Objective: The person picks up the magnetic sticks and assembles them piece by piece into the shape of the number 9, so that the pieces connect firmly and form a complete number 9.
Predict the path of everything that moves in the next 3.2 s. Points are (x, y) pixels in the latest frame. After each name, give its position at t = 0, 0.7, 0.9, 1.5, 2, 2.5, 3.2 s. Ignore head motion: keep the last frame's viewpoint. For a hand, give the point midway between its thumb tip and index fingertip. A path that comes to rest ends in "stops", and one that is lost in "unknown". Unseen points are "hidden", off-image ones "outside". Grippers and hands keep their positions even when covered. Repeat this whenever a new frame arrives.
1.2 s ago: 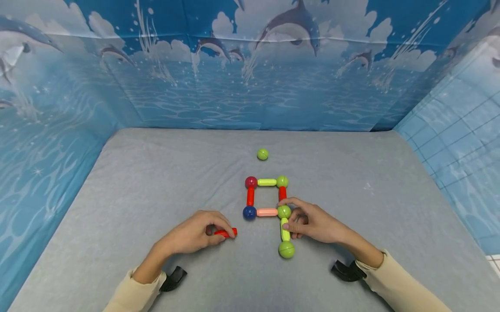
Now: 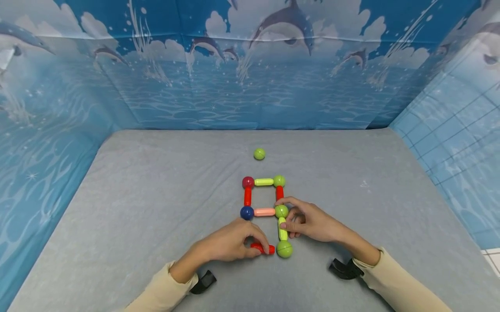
left hand: (273, 254) (277, 251) (277, 250) (268, 205) (266, 156) (268, 156) (264, 156)
right hand: (285, 217) (285, 247) (284, 251) stops

